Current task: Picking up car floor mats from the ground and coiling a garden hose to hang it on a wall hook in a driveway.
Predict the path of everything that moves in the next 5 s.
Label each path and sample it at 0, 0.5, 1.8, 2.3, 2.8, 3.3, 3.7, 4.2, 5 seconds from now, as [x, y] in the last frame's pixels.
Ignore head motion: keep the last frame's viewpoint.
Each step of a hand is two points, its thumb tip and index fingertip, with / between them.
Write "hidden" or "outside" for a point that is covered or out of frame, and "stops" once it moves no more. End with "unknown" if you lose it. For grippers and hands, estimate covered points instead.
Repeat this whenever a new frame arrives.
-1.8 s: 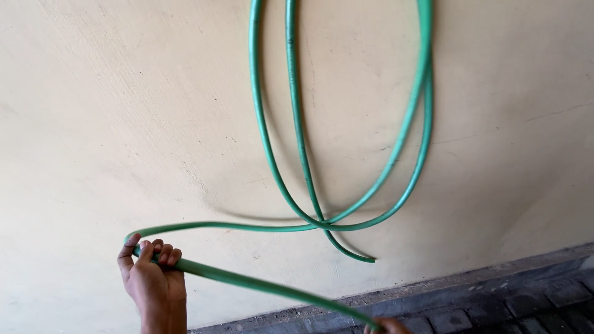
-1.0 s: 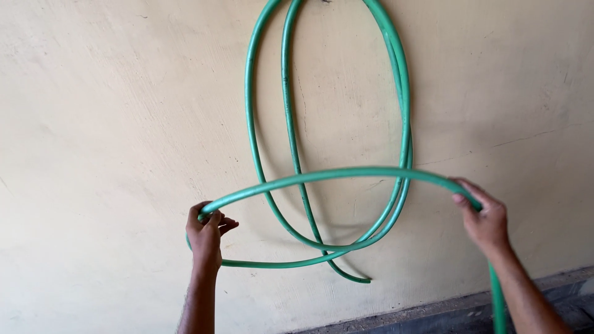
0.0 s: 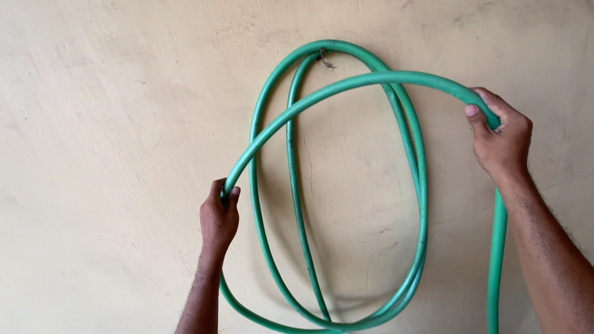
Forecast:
green garden hose: [296, 195] [303, 187] [297, 177] [292, 183] [287, 185] [277, 184] [284, 183] [291, 200] [286, 203]
left hand: [236, 189]/[232, 188] [236, 150]/[226, 130] [270, 150]/[254, 127] [262, 189]/[248, 167] [263, 220]/[231, 205] [259, 257]/[221, 253] [259, 296]/[232, 291] outside/[283, 327] outside
right hand: [469, 104]/[468, 96] [434, 51]/[437, 41] [416, 115]/[413, 95] [432, 217]/[440, 198] [435, 272]/[437, 258] [437, 307]/[441, 308] [457, 311]/[462, 314] [461, 320]/[465, 321] [453, 304]/[446, 311]

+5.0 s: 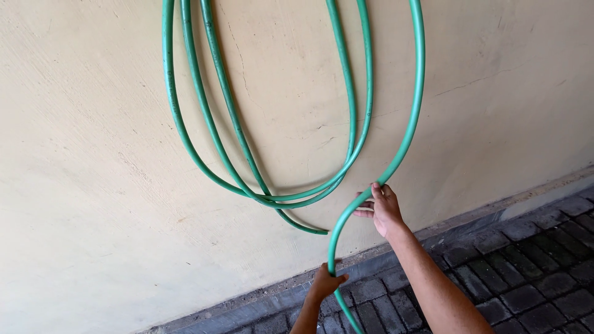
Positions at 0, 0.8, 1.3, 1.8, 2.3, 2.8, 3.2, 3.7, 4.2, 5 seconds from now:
green garden hose: [229, 102] [233, 99] [234, 98] [234, 103] [230, 109] [231, 102] [234, 100] [229, 98] [219, 95] [223, 97]
left hand: [348, 275]/[340, 265] [255, 206]/[254, 206] [250, 154]/[252, 160] [247, 147]/[244, 146] [247, 172]/[266, 185] [259, 170]/[265, 160] [183, 158]/[193, 154] [193, 160]/[205, 160] [282, 117]/[289, 122] [152, 84]/[164, 87]
right hand: [375, 182]/[369, 188] [380, 160]/[387, 164] [279, 279]/[261, 251] [246, 329]/outside [309, 201]/[304, 226] [342, 203]/[332, 182] [406, 212]/[403, 215] [438, 97]/[438, 86] [345, 98]/[338, 67] [428, 114]/[435, 96]

